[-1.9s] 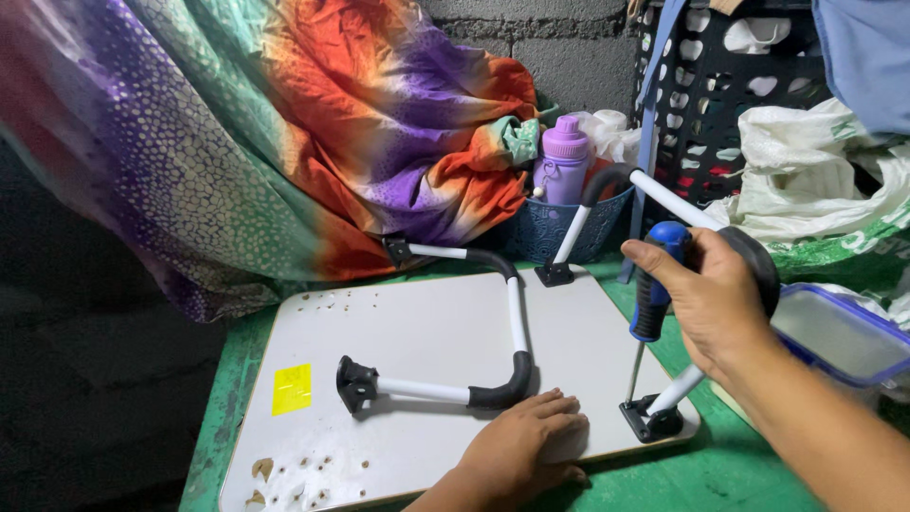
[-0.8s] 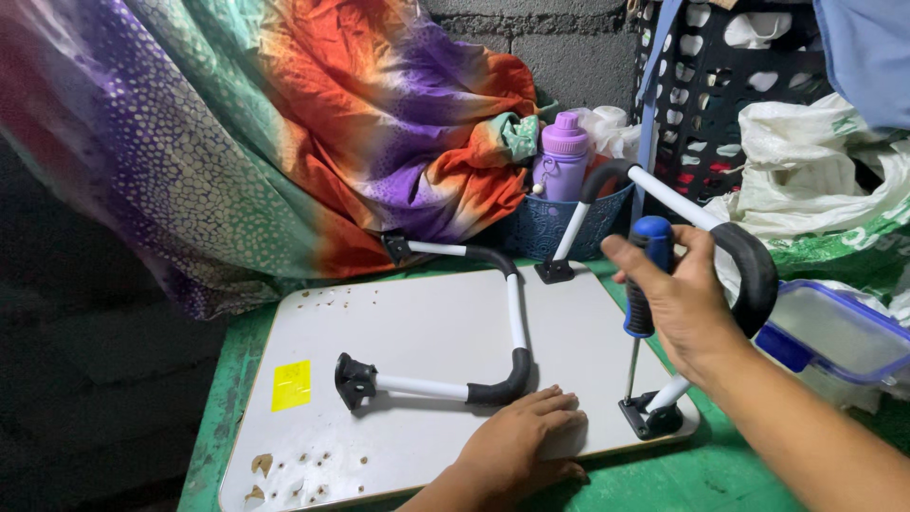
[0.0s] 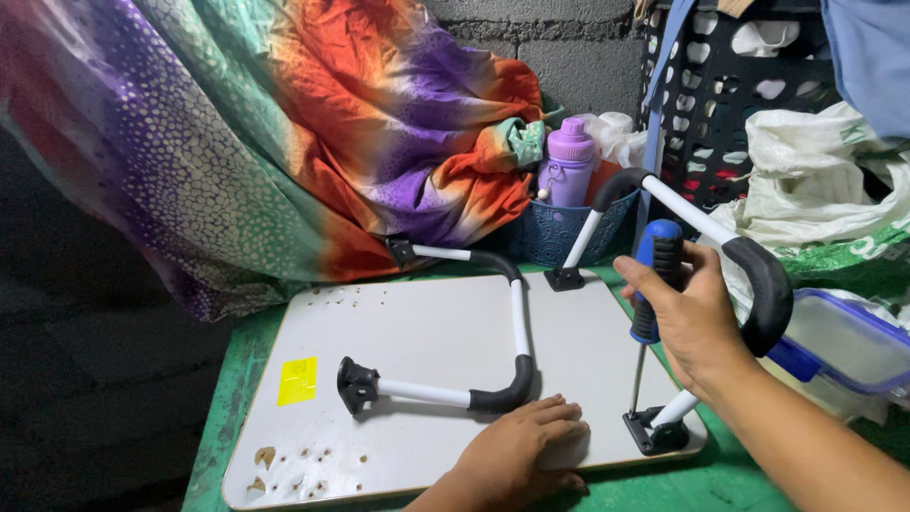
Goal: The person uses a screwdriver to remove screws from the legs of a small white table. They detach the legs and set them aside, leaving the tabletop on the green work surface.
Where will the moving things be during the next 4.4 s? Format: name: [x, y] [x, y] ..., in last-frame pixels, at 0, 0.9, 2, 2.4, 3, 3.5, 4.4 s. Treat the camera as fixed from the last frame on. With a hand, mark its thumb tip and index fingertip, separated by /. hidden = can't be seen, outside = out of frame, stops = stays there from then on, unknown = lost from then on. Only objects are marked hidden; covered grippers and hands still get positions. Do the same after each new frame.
blue and black screwdriver: [648, 313] [657, 306] [645, 307] [665, 316] [669, 330] [667, 320] [669, 319]
left hand: [580, 491]/[584, 432] [577, 490]/[582, 429] [644, 462]/[617, 410] [640, 461]/[624, 416] stops
right hand: [628, 266]/[657, 249] [681, 241]/[668, 234] [635, 259]/[648, 241] [660, 256]/[692, 245] [663, 260]/[680, 264] [694, 241]/[674, 218] [675, 271]/[695, 244]

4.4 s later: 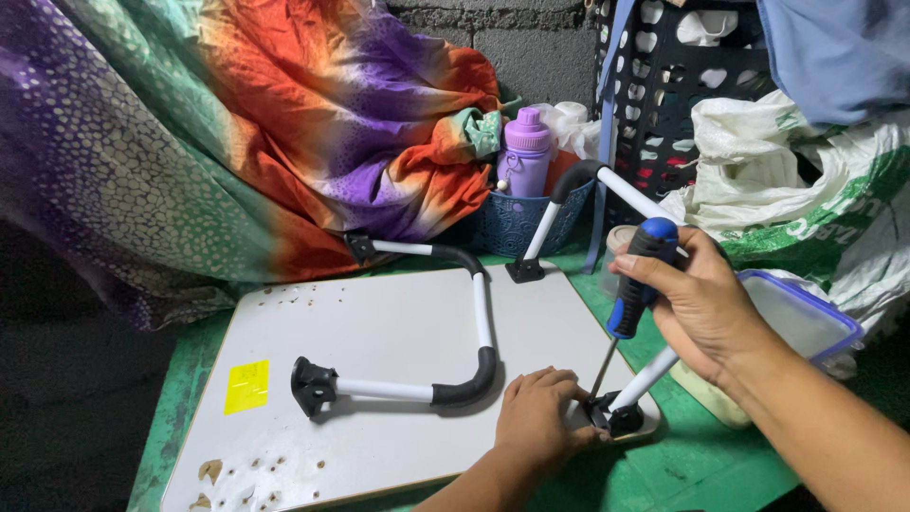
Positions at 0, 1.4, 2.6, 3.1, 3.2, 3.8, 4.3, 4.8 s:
blue and black screwdriver: [627, 307] hidden [666, 310] [643, 294] [632, 289] [618, 272] [589, 282] [477, 276]
small metal screw: hidden hidden [591, 399] [571, 386] [567, 380] [531, 369] [485, 337] [288, 306]
left hand: [603, 445]/[587, 403] [602, 449]/[584, 403] [602, 444]/[583, 400] [587, 396]/[572, 382] [574, 390]/[567, 385] [535, 370]/[532, 372] [485, 337]/[481, 337] [285, 314]/[276, 309]
right hand: [631, 260]/[649, 233] [624, 264]/[633, 241] [653, 225]/[673, 217] [661, 205]/[678, 202] [658, 193]/[674, 195] [666, 184]/[669, 196] [641, 217]/[636, 221] [544, 223]/[543, 230]

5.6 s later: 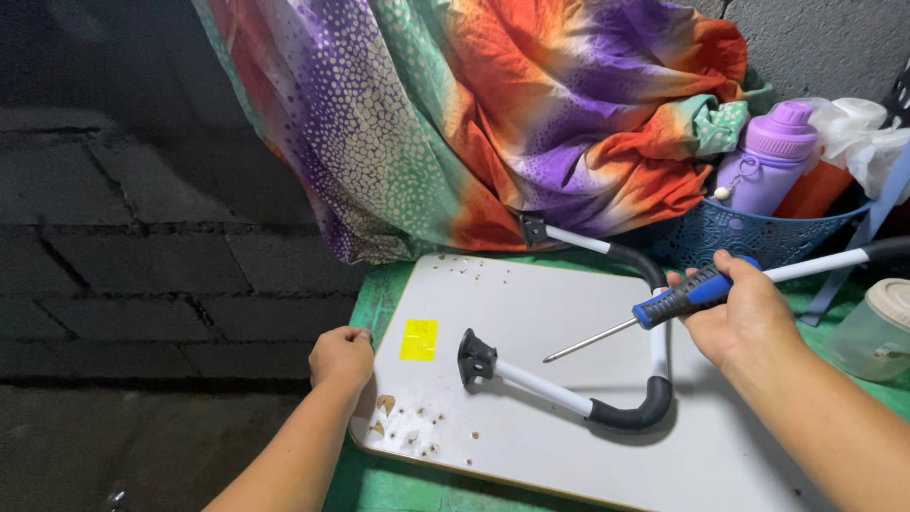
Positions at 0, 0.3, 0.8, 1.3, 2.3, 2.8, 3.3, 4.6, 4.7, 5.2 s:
blue and black screwdriver: [664, 306] [674, 305] [739, 284] [732, 327] [555, 287] stops
white and black U-shaped table leg: [658, 343] [658, 343] [658, 343] [674, 337] [680, 177] [599, 144] [555, 186] [506, 179] [527, 177] [602, 230]
left hand: [365, 335]/[366, 335] [374, 306]/[383, 334] [528, 289]/[506, 303] [641, 455]/[621, 424] [626, 249]/[626, 248] [458, 195]/[499, 221] [434, 257]/[472, 275] [528, 290]/[492, 283] [533, 282]/[465, 258] [732, 227]/[693, 119]
right hand: [724, 255]/[717, 264] [741, 253]/[731, 260] [796, 294]/[784, 294] [759, 332]/[755, 332] [750, 326]/[745, 323] [815, 274]/[777, 291] [833, 293]/[797, 265] [882, 243]/[884, 155] [871, 230]/[878, 142] [847, 212]/[842, 130]

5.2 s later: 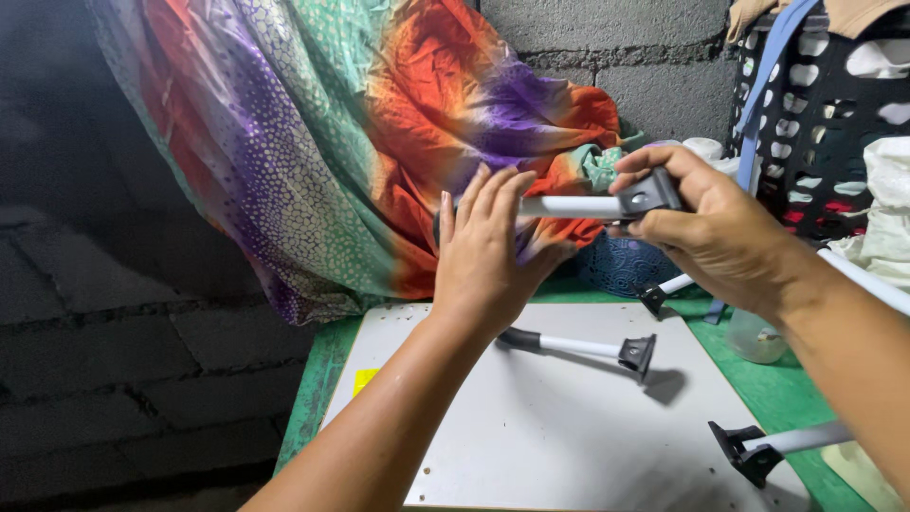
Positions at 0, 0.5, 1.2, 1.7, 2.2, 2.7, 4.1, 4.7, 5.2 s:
white and black U-shaped table leg: [491, 263] [526, 324] [553, 363] [540, 373] [571, 347] [597, 330] [600, 316] [577, 307] [581, 329]
left hand: [567, 248]/[524, 174] [513, 236]/[502, 212] [482, 285]/[477, 273] [436, 317]/[437, 316] [404, 296]/[390, 284] [427, 330]/[419, 327] [432, 340]/[434, 340] [436, 341]/[427, 342] [442, 344]/[429, 333]
right hand: [633, 227]/[620, 172] [597, 245]/[598, 166] [573, 368]/[563, 344] [577, 397]/[569, 391] [616, 361]/[611, 358] [640, 342]/[644, 340] [635, 324]/[623, 321] [629, 425]/[630, 436] [664, 345]/[664, 355]

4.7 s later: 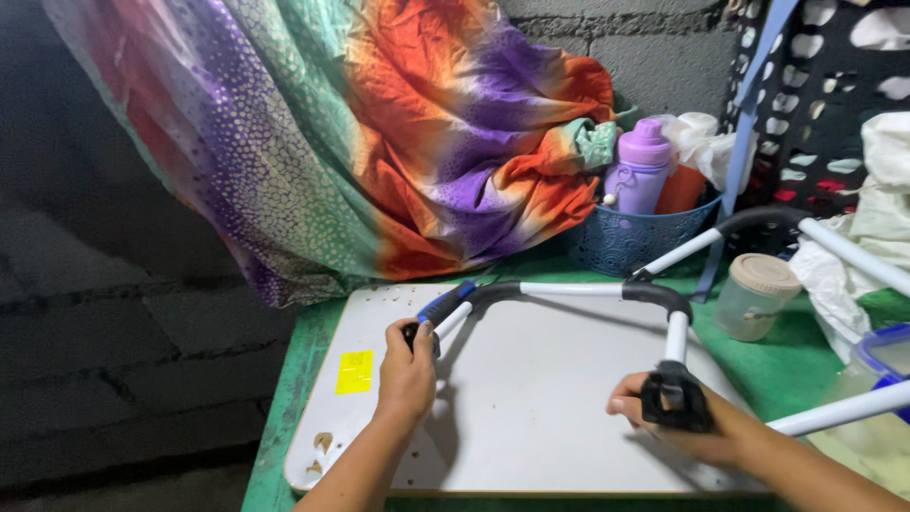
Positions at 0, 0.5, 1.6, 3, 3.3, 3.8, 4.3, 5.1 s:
blue and black screwdriver: [449, 302] [449, 302] [513, 307] [533, 380] [531, 376] [537, 370] stops
white and black U-shaped table leg: [572, 289] [574, 312] [577, 312] [583, 303] [583, 303] [582, 301] [579, 295] [581, 293]
left hand: [426, 325]/[416, 326] [432, 328]/[418, 316] [506, 366]/[477, 338] [433, 371]/[414, 349] stops
right hand: [622, 407]/[623, 418] [658, 327]/[657, 337] [507, 324]/[498, 335] [550, 414]/[545, 383] [548, 409]/[542, 378] [541, 361]/[538, 387] [555, 408]/[552, 373] [542, 389]/[554, 385]

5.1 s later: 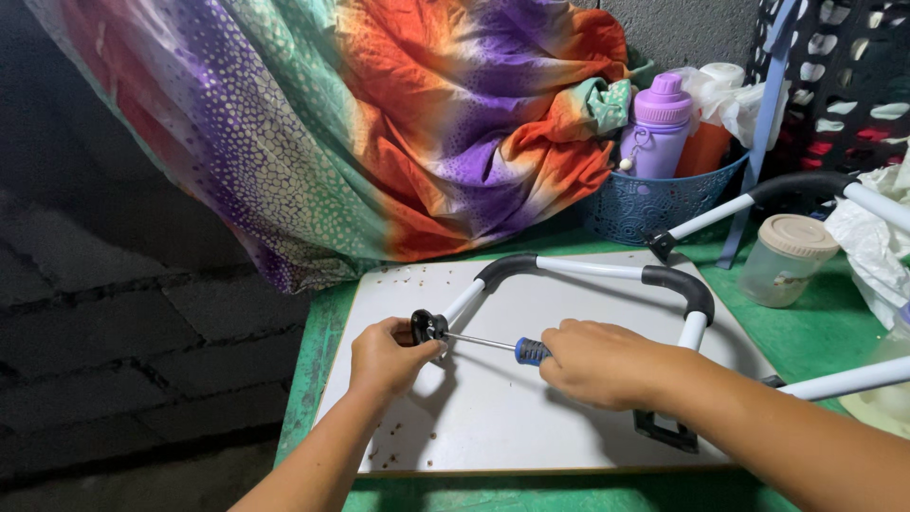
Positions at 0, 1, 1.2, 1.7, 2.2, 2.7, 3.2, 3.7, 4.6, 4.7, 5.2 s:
blue and black screwdriver: [529, 351] [567, 339] [574, 358] [580, 371] stops
white and black U-shaped table leg: [590, 269] [594, 289] [614, 291] [604, 172] [780, 92] outside outside outside outside outside outside
left hand: [440, 348]/[418, 332] [450, 355]/[427, 333] [457, 352]/[434, 328] [443, 292]/[425, 282] [527, 294]/[535, 302] [524, 275]/[539, 289] [524, 225]/[563, 269] [529, 233]/[572, 282] [539, 230]/[582, 286] [541, 226]/[579, 280] [539, 262]/[569, 263]
right hand: [548, 369]/[561, 365] [587, 362]/[581, 336] [571, 360]/[583, 313] [789, 241]/[759, 242] [582, 260]/[573, 281] [580, 238]/[575, 257] [628, 178]/[619, 193] [645, 160]/[672, 212] [625, 159]/[656, 208] [650, 161]/[664, 204] [659, 155]/[675, 219]

